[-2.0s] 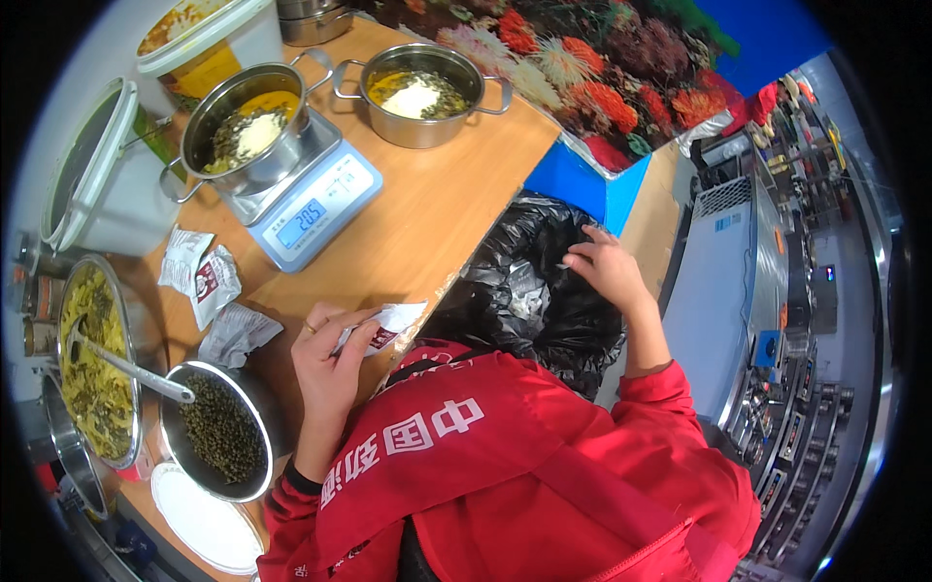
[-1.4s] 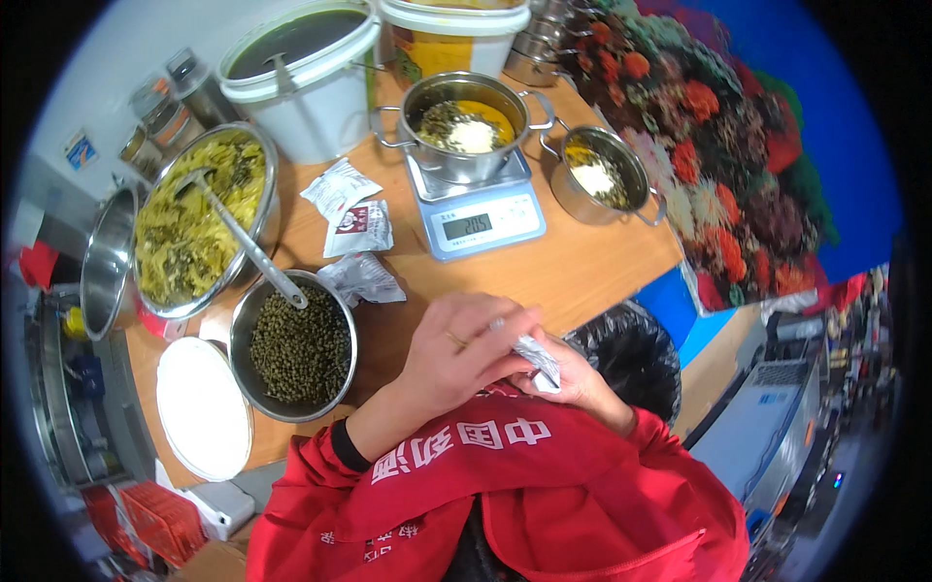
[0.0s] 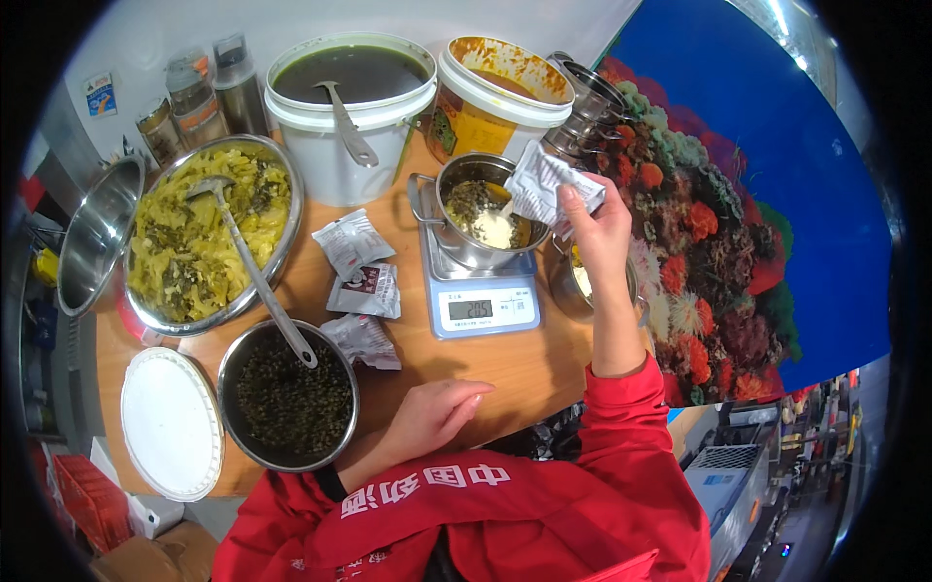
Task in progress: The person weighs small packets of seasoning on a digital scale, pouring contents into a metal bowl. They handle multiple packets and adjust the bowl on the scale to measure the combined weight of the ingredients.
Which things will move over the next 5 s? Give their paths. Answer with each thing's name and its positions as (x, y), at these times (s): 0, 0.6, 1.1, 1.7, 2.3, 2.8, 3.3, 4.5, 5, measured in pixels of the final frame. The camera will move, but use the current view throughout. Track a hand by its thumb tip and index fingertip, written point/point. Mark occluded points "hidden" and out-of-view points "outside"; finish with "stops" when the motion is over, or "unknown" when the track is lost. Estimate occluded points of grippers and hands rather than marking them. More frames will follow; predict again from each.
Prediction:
white seasoning packet: (552, 188) (547, 190) (550, 181) (564, 177) (574, 185) (550, 181) (548, 184) (562, 191) (544, 188)
right hand: (565, 188)/(574, 179) (562, 182)/(569, 174) (572, 177)/(570, 174) (583, 177)/(583, 173) (584, 194)/(582, 181) (559, 192)/(570, 173) (561, 185)/(562, 177) (558, 209)/(565, 193) (549, 193)/(549, 184)

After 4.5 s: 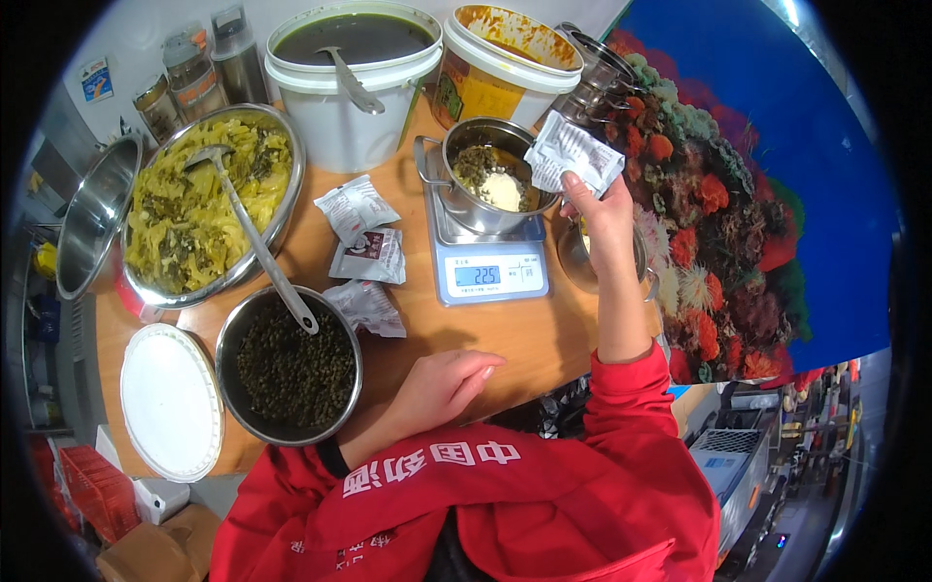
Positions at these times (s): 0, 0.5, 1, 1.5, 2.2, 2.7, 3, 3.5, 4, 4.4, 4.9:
white seasoning packet: (572, 156) (554, 152) (549, 149) (587, 144) (551, 148) (554, 147) (557, 147) (591, 139) (592, 149) (563, 148) (563, 136)
right hand: (568, 173)/(575, 159) (559, 157)/(558, 149) (561, 154)/(555, 149) (605, 164)/(589, 149) (551, 170)/(561, 147) (553, 168)/(563, 148) (559, 164)/(569, 146) (599, 158)/(596, 148) (606, 166)/(594, 156) (562, 167)/(570, 152) (562, 160)/(568, 146)

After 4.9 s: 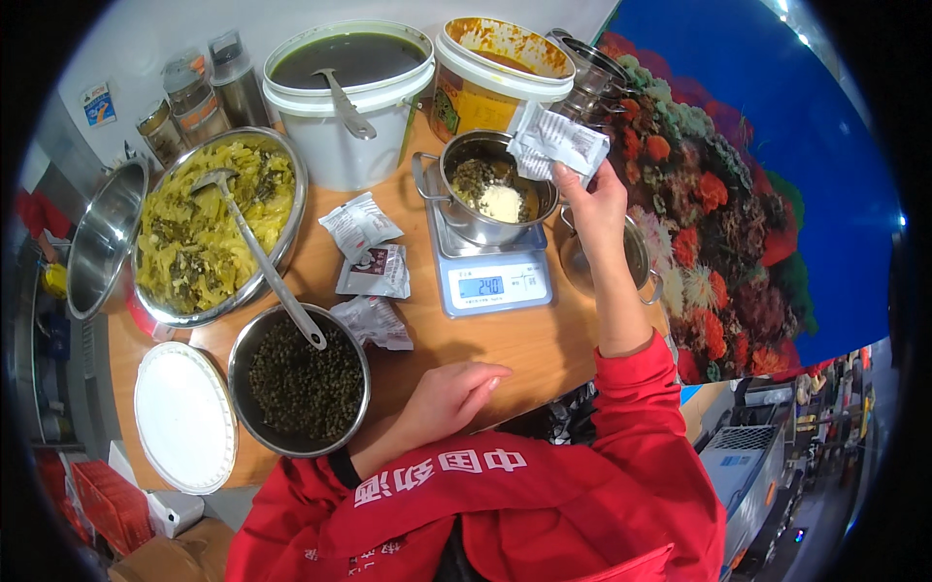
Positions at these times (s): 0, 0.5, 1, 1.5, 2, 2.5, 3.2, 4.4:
white seasoning packet: (558, 144) (561, 148) (585, 153) (546, 162) (544, 159) (584, 154) (559, 159) (587, 158)
right hand: (557, 168)/(564, 154) (562, 170)/(568, 159) (598, 168)/(585, 160) (547, 185)/(557, 165) (545, 181)/(556, 161) (594, 170)/(583, 161) (563, 177)/(566, 165) (601, 174)/(587, 166)

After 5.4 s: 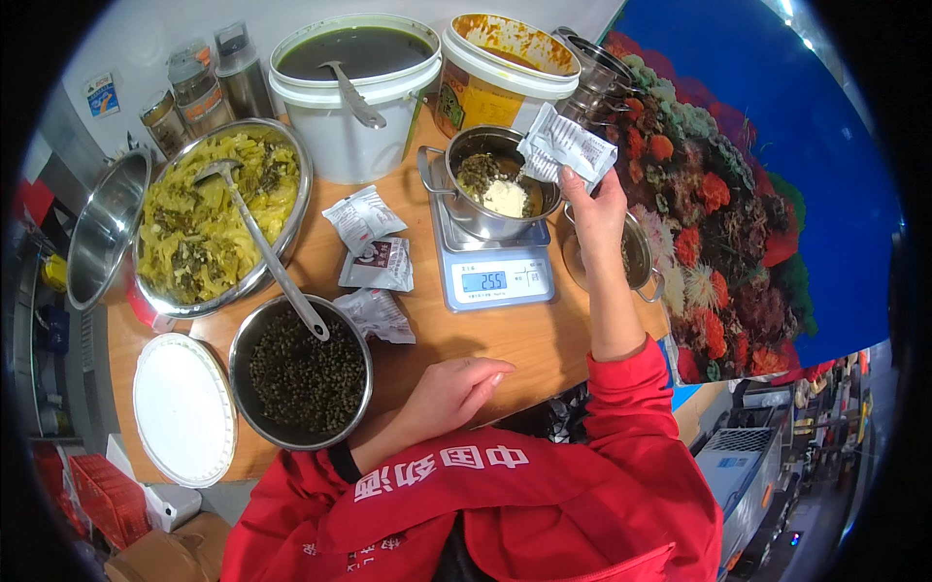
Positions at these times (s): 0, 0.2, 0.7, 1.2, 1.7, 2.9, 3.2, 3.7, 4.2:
white seasoning packet: (566, 148) (583, 148) (610, 163) (603, 160) (555, 157) (581, 159) (561, 150) (568, 146) (586, 158)
right hand: (563, 168)/(575, 154) (582, 167)/(582, 157) (622, 183)/(607, 170) (613, 178)/(599, 166) (553, 175)/(565, 156) (588, 180)/(584, 169) (549, 176)/(560, 159) (570, 166)/(571, 159) (599, 173)/(587, 166)

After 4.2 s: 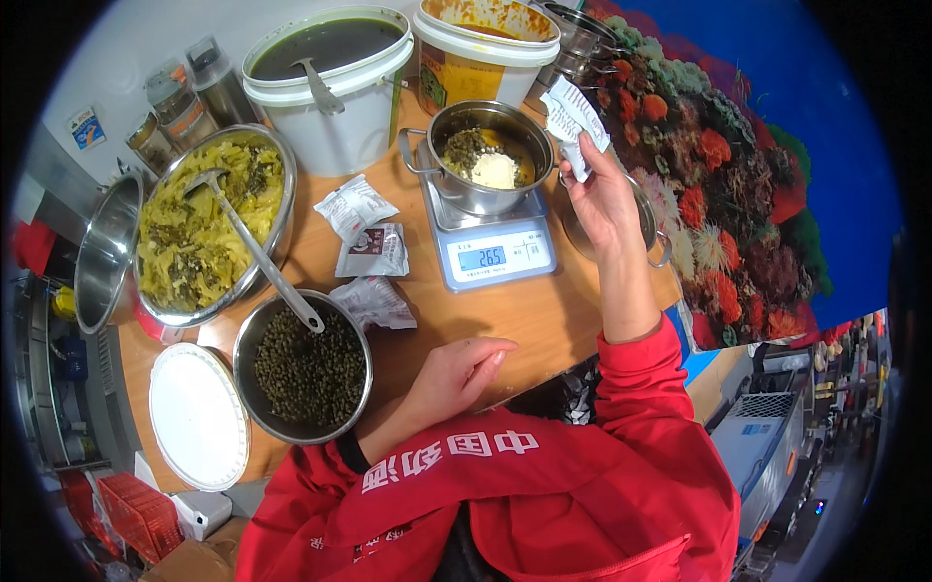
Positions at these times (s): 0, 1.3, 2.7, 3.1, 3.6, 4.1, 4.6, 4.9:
white seasoning packet: (574, 122) (561, 115) (566, 117) (594, 126) (587, 121) (546, 123) (556, 116) (583, 122)
right hand: (588, 136)/(576, 130) (566, 133)/(564, 127) (573, 134)/(569, 129) (607, 143)/(592, 135) (603, 139)/(590, 130) (546, 142)/(557, 125) (560, 134)/(561, 124) (599, 136)/(585, 129)

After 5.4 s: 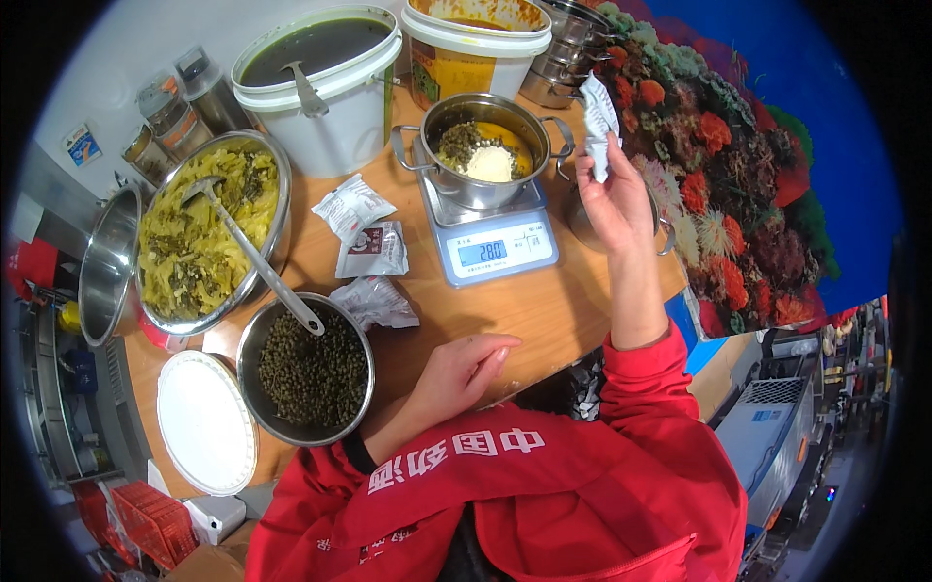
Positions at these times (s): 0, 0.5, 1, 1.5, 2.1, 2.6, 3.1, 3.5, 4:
white seasoning packet: (599, 121) (549, 108) (542, 115) (563, 103) (550, 102) (550, 100) (575, 111) (578, 107) (595, 105)
right hand: (613, 139)/(596, 130) (547, 131)/(558, 111) (540, 135)/(551, 114) (567, 123)/(567, 113) (543, 128)/(552, 113) (549, 123)/(558, 109) (588, 124)/(577, 119) (592, 121)/(580, 114) (604, 117)/(594, 112)

